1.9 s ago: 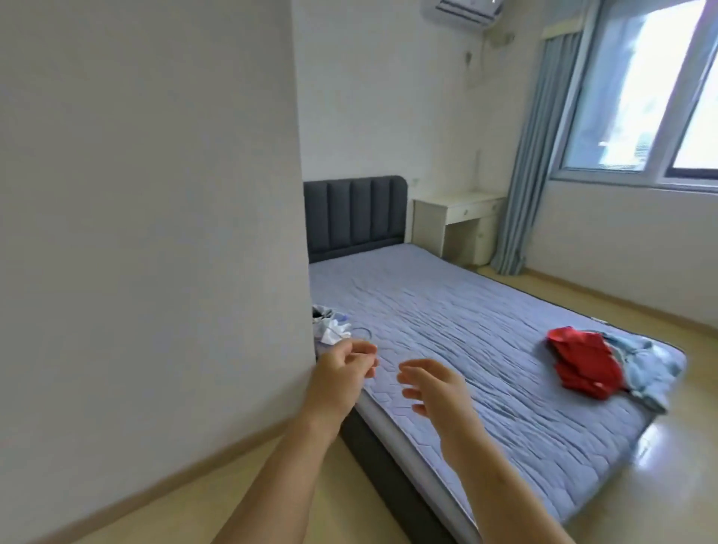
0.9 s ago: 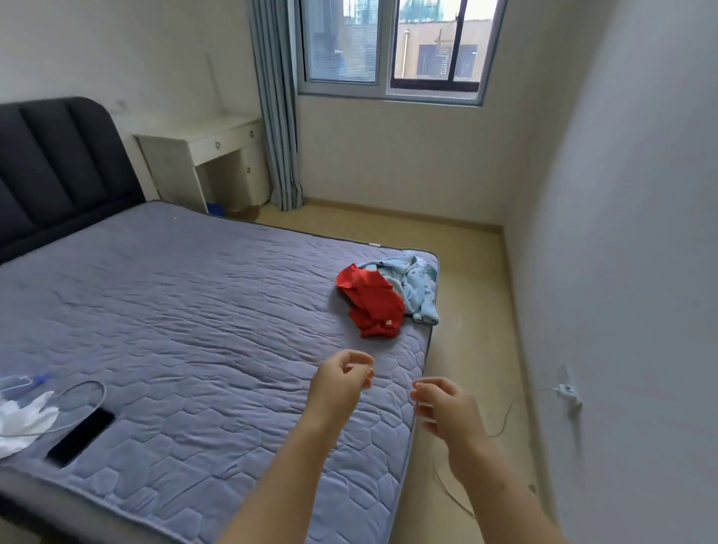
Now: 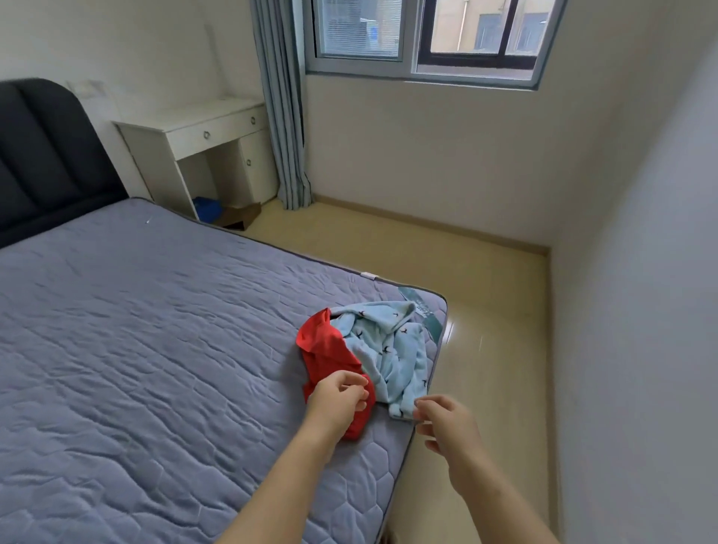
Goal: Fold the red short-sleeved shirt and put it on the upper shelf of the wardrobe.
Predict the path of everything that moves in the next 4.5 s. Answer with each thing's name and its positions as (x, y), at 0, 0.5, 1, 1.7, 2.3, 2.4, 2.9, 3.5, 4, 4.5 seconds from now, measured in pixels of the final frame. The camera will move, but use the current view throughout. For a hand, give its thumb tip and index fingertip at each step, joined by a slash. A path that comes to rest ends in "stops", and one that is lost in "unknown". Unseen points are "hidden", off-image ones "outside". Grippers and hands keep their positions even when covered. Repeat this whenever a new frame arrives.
red short-sleeved shirt: (330, 359) (330, 359) (330, 359) (319, 367) (330, 366) (331, 360) (281, 295) (285, 294) (300, 245) (231, 224)
left hand: (359, 389)/(369, 384) (369, 316)/(376, 308) (350, 327)/(356, 318) (351, 341)/(327, 353) (307, 339)/(313, 325) (298, 325)/(304, 310) (241, 201)/(248, 184) (231, 181)/(235, 163) (312, 207)/(250, 165) (183, 133)/(196, 120)
right hand: (415, 406)/(411, 408) (416, 313)/(413, 314) (395, 299)/(394, 301) (376, 333)/(374, 336) (353, 322)/(351, 323) (348, 314)/(343, 312) (303, 240)/(282, 231) (296, 230)/(304, 217) (278, 153)/(285, 147) (290, 178)/(272, 190)

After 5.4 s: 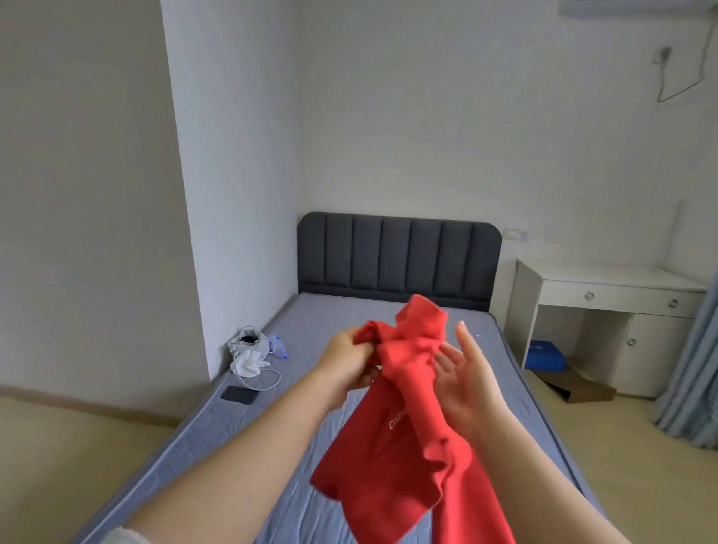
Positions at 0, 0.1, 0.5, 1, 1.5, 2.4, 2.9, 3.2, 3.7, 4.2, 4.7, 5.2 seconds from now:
red short-sleeved shirt: (404, 432) (398, 442) (372, 436) (377, 454) (366, 461) (364, 436) (370, 483) (368, 496) (374, 500) outside outside outside
left hand: (372, 346)/(385, 335) (377, 329)/(387, 326) (405, 339)/(399, 324) (352, 353)/(359, 352) (353, 395)/(362, 378) (304, 331)/(301, 333) (303, 348)/(335, 324) (307, 354)/(328, 357) (287, 339)/(268, 362) (257, 367)/(230, 388) (196, 476)/(213, 473) (241, 416)/(244, 422)
right hand: (441, 324)/(414, 333) (401, 349)/(399, 334) (416, 367)/(407, 357) (386, 367)/(382, 363) (388, 374)/(395, 360) (415, 336)/(421, 338) (435, 348)/(432, 366) (434, 353)/(430, 371) (401, 367)/(407, 393) (218, 462)/(241, 439) (216, 483)/(217, 477) (288, 437)/(294, 436)

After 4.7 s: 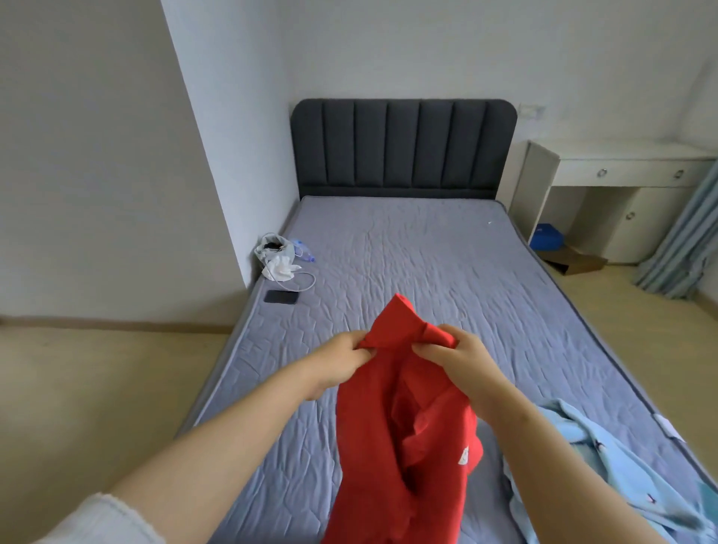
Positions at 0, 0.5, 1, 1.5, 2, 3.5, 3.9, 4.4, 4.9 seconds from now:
red short-sleeved shirt: (398, 443) (400, 436) (378, 446) (378, 446) (375, 452) (380, 449) stops
left hand: (376, 348)/(390, 345) (380, 299)/(380, 304) (364, 336)/(358, 321) (348, 439)/(353, 434) (325, 479)/(314, 466) (299, 502)/(298, 502) (297, 517)/(286, 495) (300, 533)/(299, 507) (299, 537)/(304, 519)
right hand: (410, 349)/(413, 344) (433, 311)/(437, 310) (426, 330)/(444, 317) (415, 458)/(419, 438) (415, 503)/(410, 489) outside/(437, 534) outside outside/(437, 537) outside/(436, 543)

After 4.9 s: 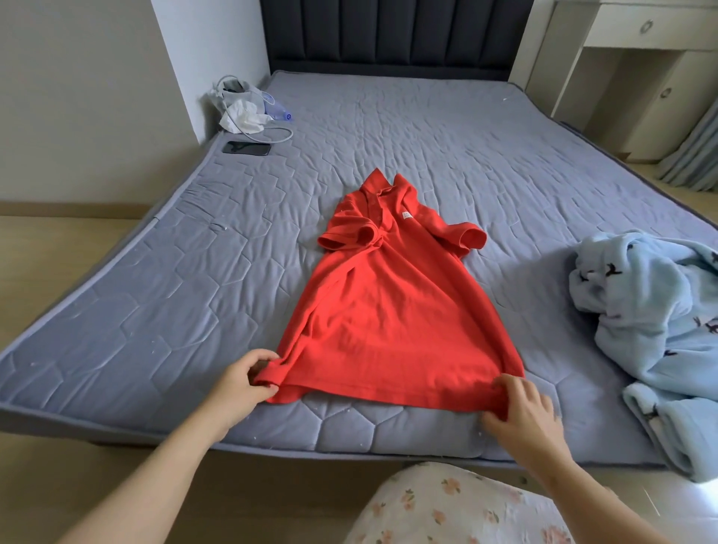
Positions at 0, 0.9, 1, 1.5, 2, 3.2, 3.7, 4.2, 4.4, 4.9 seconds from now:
red short-sleeved shirt: (393, 305) (392, 306) (394, 307) (388, 306) (387, 322) (376, 303) (353, 284) (379, 283) (388, 280) (354, 255)
left hand: (275, 388)/(283, 360) (272, 379)/(293, 334) (262, 382)/(297, 347) (191, 375)/(226, 362) (281, 334)/(269, 325) (324, 245)/(314, 253) (254, 201)/(244, 184) (388, 236)/(387, 226) (409, 219)/(415, 216) (434, 241)/(438, 239)
right hand: (485, 411)/(492, 389) (518, 400)/(524, 371) (530, 408)/(528, 385) (568, 426)/(547, 387) (491, 364)/(504, 351) (398, 292)/(399, 276) (391, 291)/(396, 270) (453, 241)/(464, 252) (452, 243)/(475, 241) (451, 256)/(469, 246)

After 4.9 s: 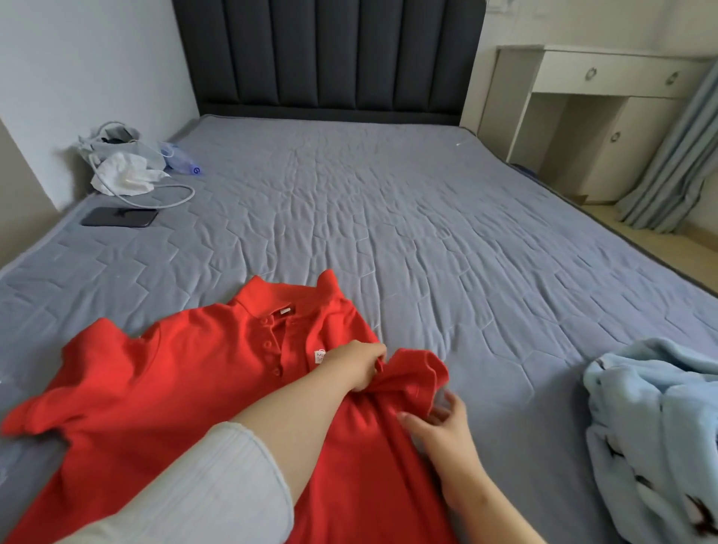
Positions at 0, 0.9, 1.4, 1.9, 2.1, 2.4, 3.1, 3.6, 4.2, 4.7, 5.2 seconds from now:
red short-sleeved shirt: (241, 404) (253, 408) (253, 415) (247, 474) (220, 469) (215, 459) (239, 457) (278, 499) (256, 453) (233, 501) (195, 480)
left hand: (370, 367)/(379, 358) (392, 353)/(392, 328) (356, 338)/(360, 332) (274, 379)/(280, 365) (154, 401)/(143, 383) (77, 396)/(72, 420) (145, 419)/(155, 372) (331, 387)/(352, 370) (398, 379)/(385, 377) (243, 368)/(271, 359) (137, 409)/(145, 366)
right hand: (395, 412)/(424, 384) (428, 371)/(412, 407) (414, 367)/(397, 352) (316, 416)/(310, 391) (248, 462)/(249, 421) (259, 464)/(251, 427) (262, 470)/(254, 430) (448, 467)/(448, 449) (441, 540)/outside outside/(240, 507) outside

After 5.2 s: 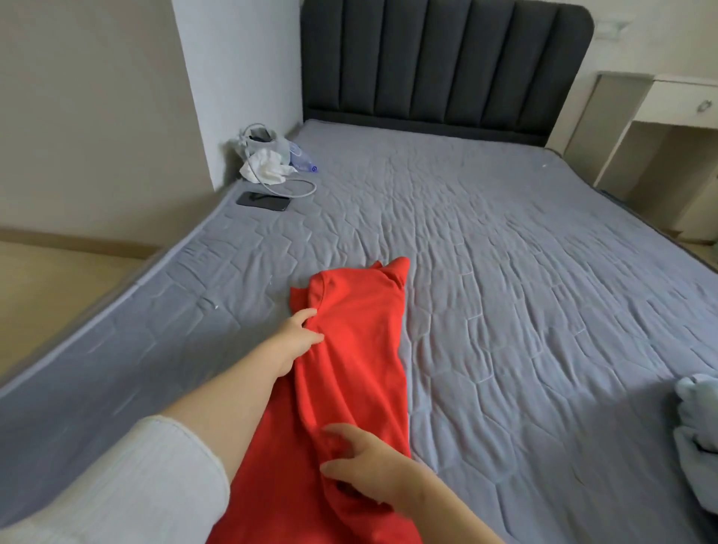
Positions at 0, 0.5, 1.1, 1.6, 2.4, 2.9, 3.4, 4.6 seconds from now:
red short-sleeved shirt: (348, 398) (342, 441) (315, 450) (310, 476) (318, 467) outside (312, 440) (343, 440)
left hand: (318, 339)/(317, 311) (286, 435)/(311, 433) (186, 530)/(205, 510) (214, 534)/(208, 541) (192, 530)/(189, 476) unknown
right hand: (318, 461)/(316, 422) (339, 531)/(354, 510) outside (345, 541)/(359, 512) outside outside (382, 455)/(356, 432) (392, 481)/(395, 491)

